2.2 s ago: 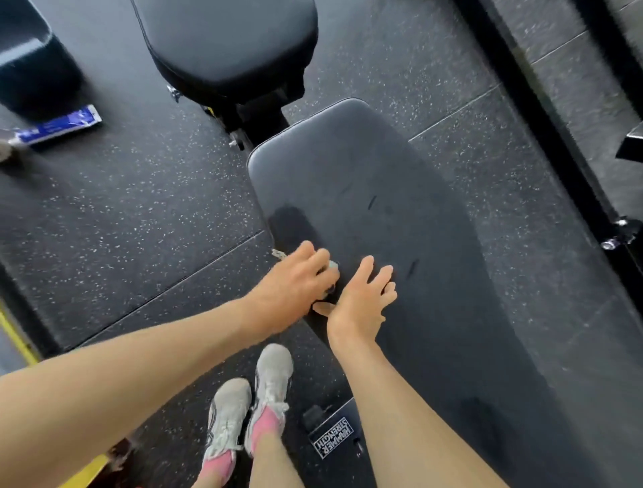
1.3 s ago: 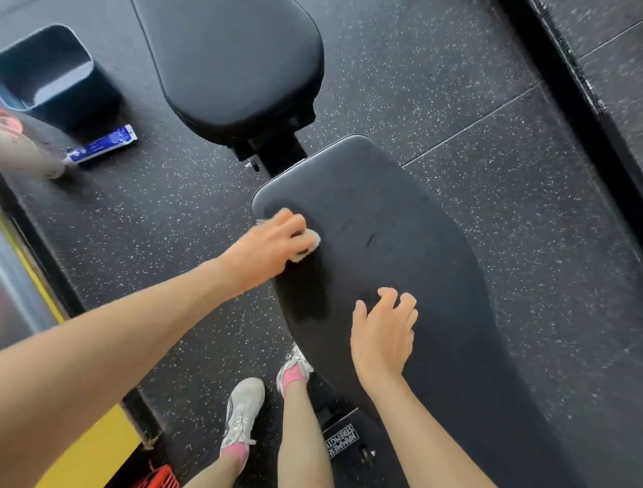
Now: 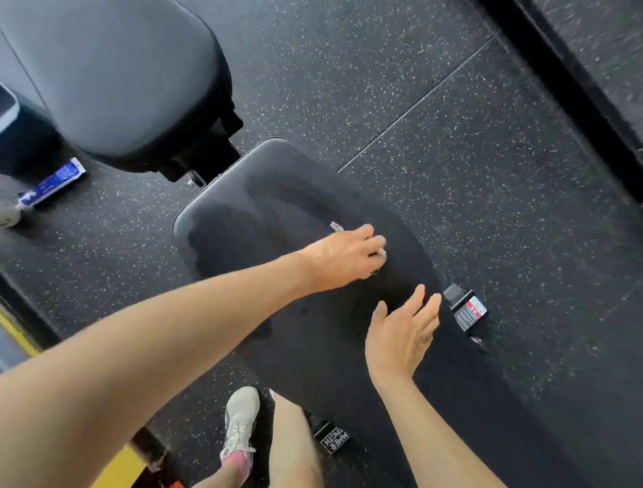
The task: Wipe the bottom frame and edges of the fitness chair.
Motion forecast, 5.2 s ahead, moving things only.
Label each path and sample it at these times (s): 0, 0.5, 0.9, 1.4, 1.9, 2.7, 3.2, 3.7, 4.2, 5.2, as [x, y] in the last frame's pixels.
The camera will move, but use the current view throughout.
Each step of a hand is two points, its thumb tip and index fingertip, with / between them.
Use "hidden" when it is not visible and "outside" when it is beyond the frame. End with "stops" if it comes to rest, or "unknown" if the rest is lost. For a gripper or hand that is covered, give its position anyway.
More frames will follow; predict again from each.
pale green scouring sponge with metal mesh: [379, 256] [397, 236] [397, 248] [346, 375] [343, 341] [402, 321] [426, 369] [468, 446] [457, 393] outside
left hand: [352, 248]/[364, 253] [366, 243]/[385, 240] [366, 261]/[388, 256] [317, 357]/[341, 371] [318, 321]/[339, 337] [394, 324]/[398, 319] [400, 383]/[417, 363] [436, 460]/[458, 445] [429, 407]/[450, 384] outside
right hand: [384, 304]/[425, 288] [410, 315]/[452, 302] [419, 349]/[460, 336] [390, 384]/[433, 373] [348, 411]/[393, 405] [380, 446]/[418, 442] outside outside outside outside

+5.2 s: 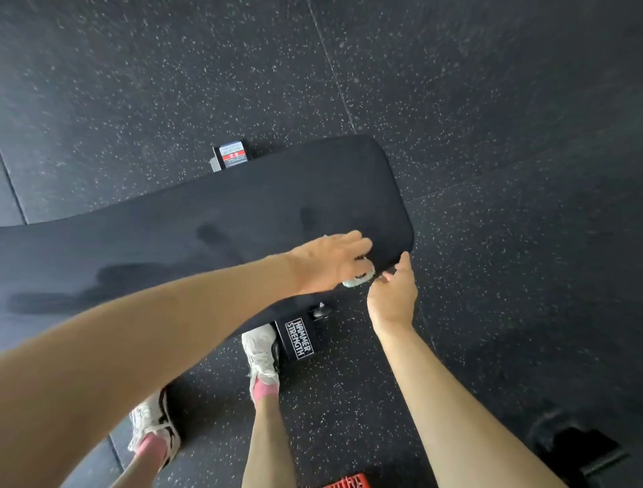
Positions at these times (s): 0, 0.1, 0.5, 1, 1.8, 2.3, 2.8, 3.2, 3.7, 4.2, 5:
pale green scouring sponge with metal mesh: [359, 274] [351, 209] [359, 183] [381, 158] [385, 261] [206, 249] [323, 228] [315, 264] [95, 269] outside outside
left hand: [324, 268]/[349, 267] [312, 219]/[337, 207] [324, 195]/[344, 183] [361, 168]/[376, 160] [356, 291]/[374, 268] [190, 278]/[191, 247] [304, 239]/[316, 218] [276, 269]/[303, 256] [83, 303]/[84, 260] outside outside
right hand: [386, 281]/[410, 252] [397, 282]/[418, 253] [405, 285]/[413, 257] [410, 285]/[416, 250] [392, 299]/[415, 267] [306, 308]/[328, 262] [352, 304]/[374, 262] [364, 280]/[381, 244] [205, 279]/[209, 236] [57, 357]/[44, 309] outside

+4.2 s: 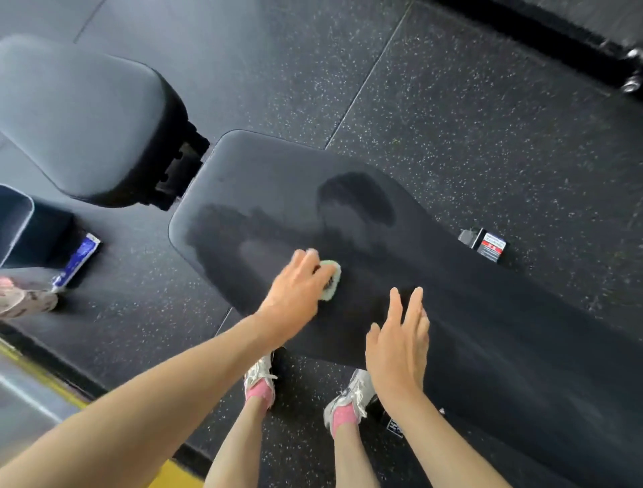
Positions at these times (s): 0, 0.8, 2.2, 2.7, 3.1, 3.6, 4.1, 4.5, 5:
pale green scouring sponge with metal mesh: [328, 280] [193, 235] [183, 315] [178, 297] [174, 292] [180, 273] [223, 307] [249, 323] [293, 313]
left hand: [301, 299]/[324, 277] [180, 258]/[188, 223] [180, 326]/[181, 309] [179, 297]/[177, 278] [182, 287]/[179, 284] [191, 280]/[181, 270] [229, 313]/[223, 312] [242, 326]/[246, 317] [270, 321]/[286, 302]
right hand: [375, 323]/[396, 287] [261, 275]/[280, 239] [199, 322]/[197, 312] [177, 290]/[183, 293] [185, 277]/[185, 285] [212, 295]/[215, 285] [242, 329]/[243, 314] [274, 334]/[269, 325] [287, 337]/[282, 328]

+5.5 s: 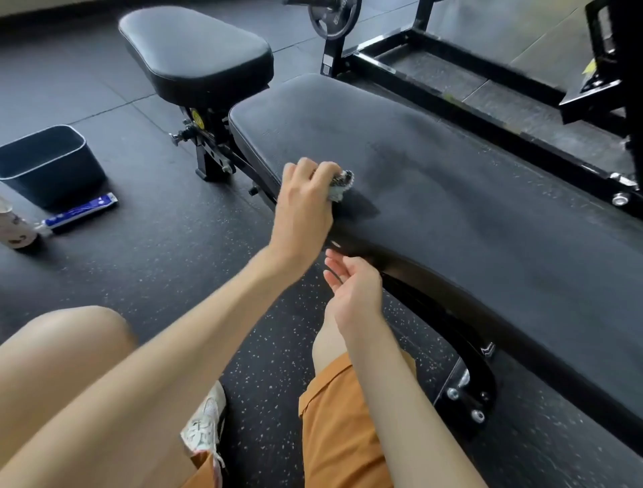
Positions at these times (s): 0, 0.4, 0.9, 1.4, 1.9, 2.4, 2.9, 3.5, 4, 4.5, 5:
pale green scouring sponge with metal mesh: [340, 185] [340, 257] [327, 251] [316, 250] [352, 262] [345, 260] [354, 222] [362, 205] [369, 229] [348, 252] [370, 268]
left hand: [313, 194]/[329, 175] [323, 266]/[336, 245] [320, 262]/[323, 242] [319, 252]/[311, 239] [338, 269]/[344, 256] [334, 261]/[342, 245] [318, 222]/[341, 206] [332, 193]/[358, 188] [339, 215]/[374, 219] [329, 254]/[345, 233] [353, 264]/[369, 250]
right hand: [344, 268]/[334, 258] [380, 234]/[347, 250] [370, 240]/[353, 261] [368, 238]/[353, 260] [370, 241]/[350, 259] [373, 243]/[354, 259] [372, 244]/[353, 264] [370, 242]/[355, 263] [376, 242]/[350, 262] [414, 269]/[366, 269] [422, 278]/[380, 278]

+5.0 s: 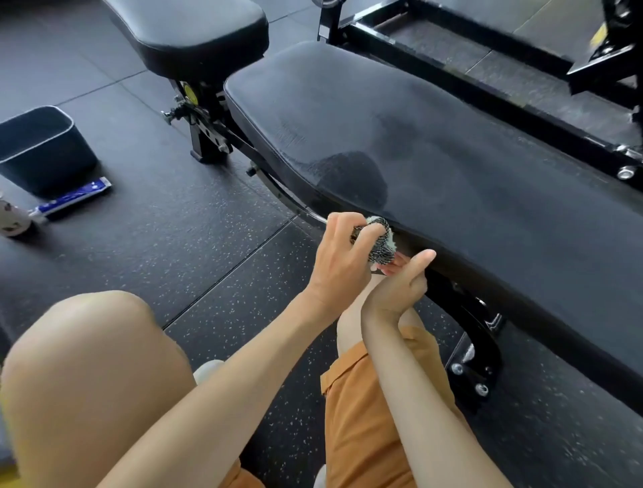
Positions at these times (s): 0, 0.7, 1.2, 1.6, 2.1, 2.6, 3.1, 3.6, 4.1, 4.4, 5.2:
pale green scouring sponge with metal mesh: [377, 242] [369, 204] [334, 140] [357, 141] [326, 158] [307, 194] [284, 187] [284, 191] [298, 203] [286, 183] [255, 149]
left hand: [360, 239]/[377, 223] [331, 211]/[362, 191] [306, 139]/[320, 127] [329, 138]/[343, 130] [313, 174]/[319, 143] [306, 204]/[297, 177] [283, 189]/[278, 173] [287, 203]/[282, 189] [300, 214]/[294, 199] [284, 195]/[277, 176] [262, 163]/[252, 144]
right hand: [429, 252]/[387, 253] [377, 239]/[366, 237] [386, 216]/[375, 203] [383, 214]/[370, 201] [348, 190]/[350, 168] [293, 148]/[279, 118] [293, 156]/[277, 127] [292, 158]/[278, 129] [294, 160]/[278, 131] [292, 156]/[277, 134] [256, 126]/[249, 90]

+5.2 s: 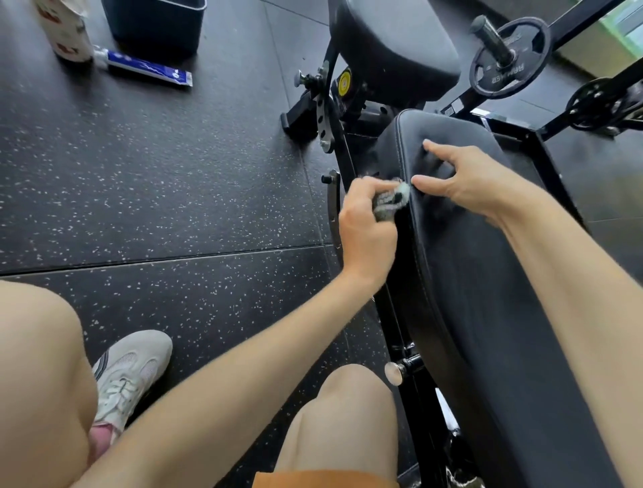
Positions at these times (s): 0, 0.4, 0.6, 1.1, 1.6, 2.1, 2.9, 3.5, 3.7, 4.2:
pale green scouring sponge with metal mesh: [391, 199] [389, 168] [379, 165] [375, 118] [389, 147] [400, 246] [393, 264] [379, 211] [391, 241] [382, 201]
left hand: [383, 215]/[394, 194] [377, 190]/[392, 163] [371, 183]/[386, 158] [370, 134]/[381, 114] [399, 154]/[401, 142] [397, 258]/[411, 238] [389, 276]/[399, 256] [362, 228]/[373, 222] [370, 259]/[382, 246] [363, 217]/[372, 208]

